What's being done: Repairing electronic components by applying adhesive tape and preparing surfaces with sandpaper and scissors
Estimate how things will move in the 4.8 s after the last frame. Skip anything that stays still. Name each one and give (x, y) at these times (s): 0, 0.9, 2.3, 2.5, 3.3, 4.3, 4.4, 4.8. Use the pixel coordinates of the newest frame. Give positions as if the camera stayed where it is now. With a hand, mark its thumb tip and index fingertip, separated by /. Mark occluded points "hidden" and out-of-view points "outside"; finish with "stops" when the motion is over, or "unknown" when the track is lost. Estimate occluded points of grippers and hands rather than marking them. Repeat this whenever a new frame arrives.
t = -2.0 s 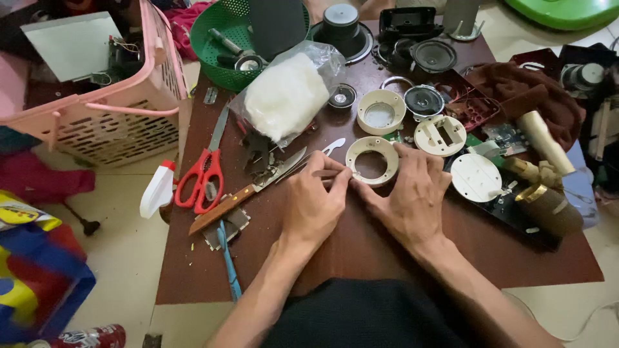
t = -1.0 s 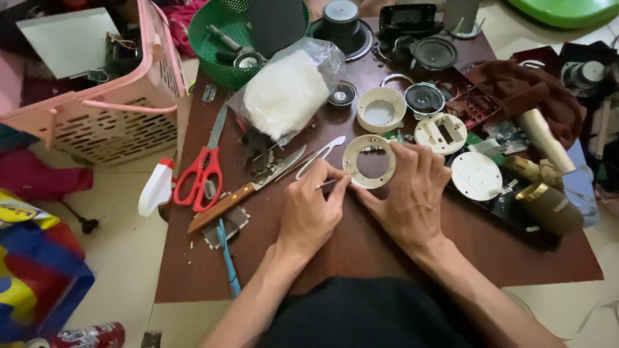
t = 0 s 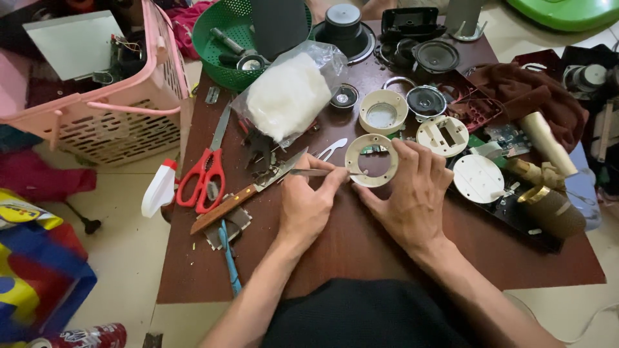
thin metal blade tool: (315, 172) (320, 170) (313, 162) (325, 163) (338, 166) (334, 173) stops
left hand: (346, 174)/(335, 174) (349, 172)/(339, 171) (341, 166)/(334, 161) (347, 163)/(341, 162) (347, 177)/(344, 170) (346, 184)/(342, 179) stops
right hand: (357, 186)/(394, 138) (370, 177)/(375, 175) (356, 182)/(408, 129) (355, 181)/(400, 135) (359, 192)/(380, 138) (355, 192)/(373, 138) stops

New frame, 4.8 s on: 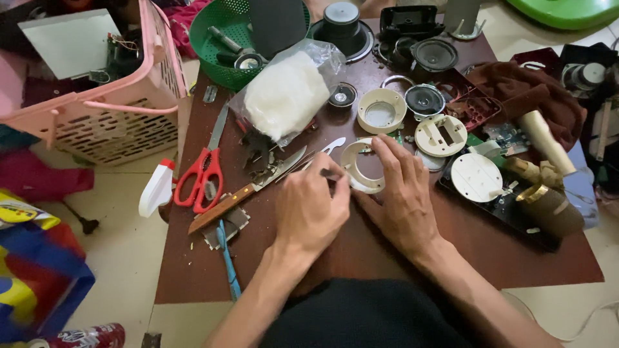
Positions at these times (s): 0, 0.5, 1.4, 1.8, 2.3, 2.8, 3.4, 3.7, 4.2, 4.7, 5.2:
thin metal blade tool: (331, 175) (339, 172) (334, 173) (335, 169) (330, 164) (332, 159) (339, 169) (331, 173) (327, 187) (320, 179) (308, 173)
left hand: (342, 183)/(339, 179) (352, 182)/(347, 177) (346, 178)/(343, 174) (351, 178)/(346, 173) (347, 170)/(340, 169) (343, 166)/(338, 164) (346, 169)/(343, 168) (345, 174)/(340, 172) (339, 180)/(338, 178) (341, 180)/(335, 178) (328, 167)/(325, 169)
right hand: (353, 189)/(372, 134) (358, 195)/(376, 133) (353, 186)/(383, 129) (358, 186)/(386, 129) (352, 186)/(385, 130) stops

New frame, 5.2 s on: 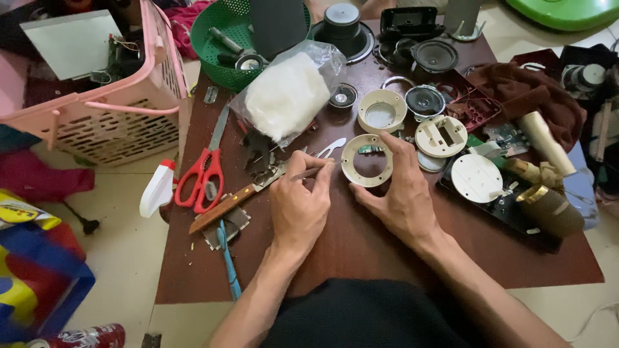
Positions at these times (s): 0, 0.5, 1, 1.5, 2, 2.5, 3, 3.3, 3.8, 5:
thin metal blade tool: (309, 173) (320, 166) (318, 175) (324, 176) (329, 176) (334, 178) (330, 178) (326, 190) (330, 184) (326, 175)
left hand: (329, 166)/(326, 169) (337, 165)/(333, 166) (334, 170)/(333, 171) (338, 177)/(338, 172) (340, 179)/(338, 176) (345, 183)/(344, 178) (343, 178)/(337, 181) (340, 186)/(340, 183) (337, 188)/(340, 181) (337, 182)/(338, 178)
right hand: (353, 186)/(381, 130) (354, 187)/(378, 127) (357, 188)/(380, 126) (359, 190)/(375, 130) (368, 192)/(366, 129) (370, 195)/(370, 126) (368, 195)/(369, 128) (367, 196)/(368, 130) (367, 197)/(366, 128) (365, 197)/(362, 130)

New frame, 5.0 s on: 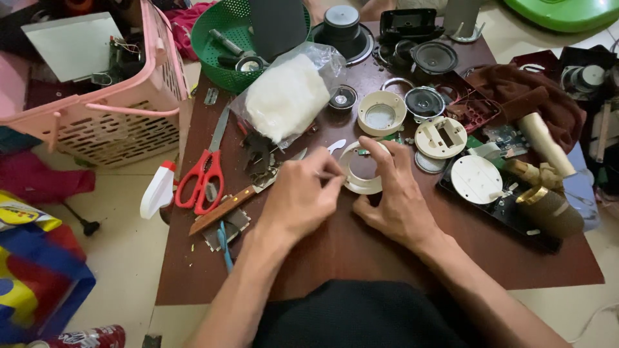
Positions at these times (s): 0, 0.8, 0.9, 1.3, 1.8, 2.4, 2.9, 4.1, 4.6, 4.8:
thin metal blade tool: (327, 176) (331, 179) (332, 177) (334, 180) (338, 176) (325, 164) (322, 166) (342, 168) (337, 180) (320, 161)
left hand: (338, 183)/(339, 179) (343, 186)/(344, 179) (341, 185)/(344, 176) (342, 187)/(347, 179) (343, 183)/(348, 180) (339, 175)/(340, 171) (339, 170)/(340, 168) (349, 166)/(350, 162) (349, 173)/(349, 171) (338, 162)/(337, 159)
right hand: (366, 198)/(363, 131) (373, 194)/(376, 124) (372, 196)/(374, 126) (374, 196)/(371, 130) (373, 195)/(370, 133) (372, 194)/(372, 131) stops

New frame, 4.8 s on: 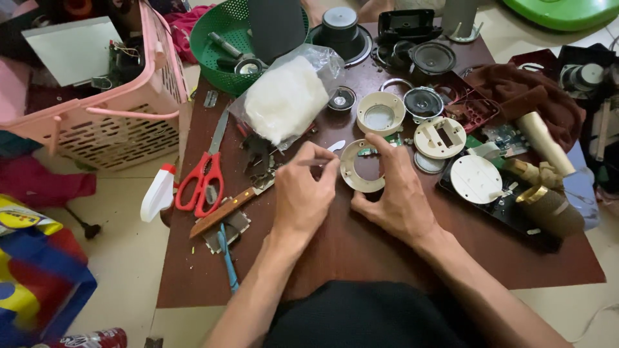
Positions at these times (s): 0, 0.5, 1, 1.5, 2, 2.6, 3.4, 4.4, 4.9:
thin metal blade tool: (317, 162) (323, 165) (334, 174) (322, 161) (323, 157) (325, 146) (310, 152) (317, 157) (319, 170)
left hand: (336, 163)/(334, 161) (341, 169)/(341, 166) (343, 175)/(343, 175) (336, 161)/(333, 160) (340, 162)/(337, 161) (335, 157)/(333, 153) (334, 159)/(334, 155) (339, 164)/(335, 162) (345, 178)/(342, 175)
right hand: (360, 193)/(369, 127) (360, 194)/(368, 127) (356, 193)/(368, 126) (340, 195)/(355, 134) (351, 192)/(358, 144) (347, 192)/(358, 146) (355, 188)/(357, 143) (369, 186)/(367, 136) (361, 158)/(359, 152)

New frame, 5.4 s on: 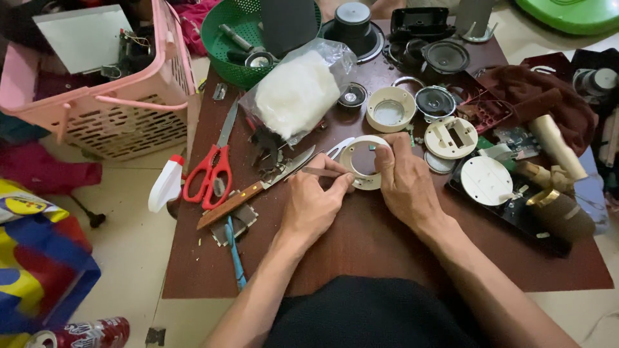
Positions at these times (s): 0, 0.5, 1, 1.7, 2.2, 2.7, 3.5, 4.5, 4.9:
cream plastic ring housing: (366, 162) (367, 163) (382, 150) (379, 155) (382, 153) (376, 158) (389, 157) stops
thin metal blade tool: (323, 172) (322, 173) (327, 175) (360, 186) (359, 182) (341, 170) (346, 160) (353, 179) (358, 176)
left hand: (352, 180)/(350, 176) (351, 179)/(348, 178) (356, 175)/(354, 174) (377, 181)/(375, 182) (375, 180)/(373, 180) (364, 175)/(360, 172) (368, 171)/(364, 168) (367, 172)/(368, 176) (370, 170)/(371, 173)
right hand: (380, 143)/(379, 146) (380, 143)/(380, 146) (405, 133)/(402, 120) (397, 140)/(397, 143) (403, 139)/(402, 141) (375, 157)/(386, 128) (401, 153)/(389, 132) stops

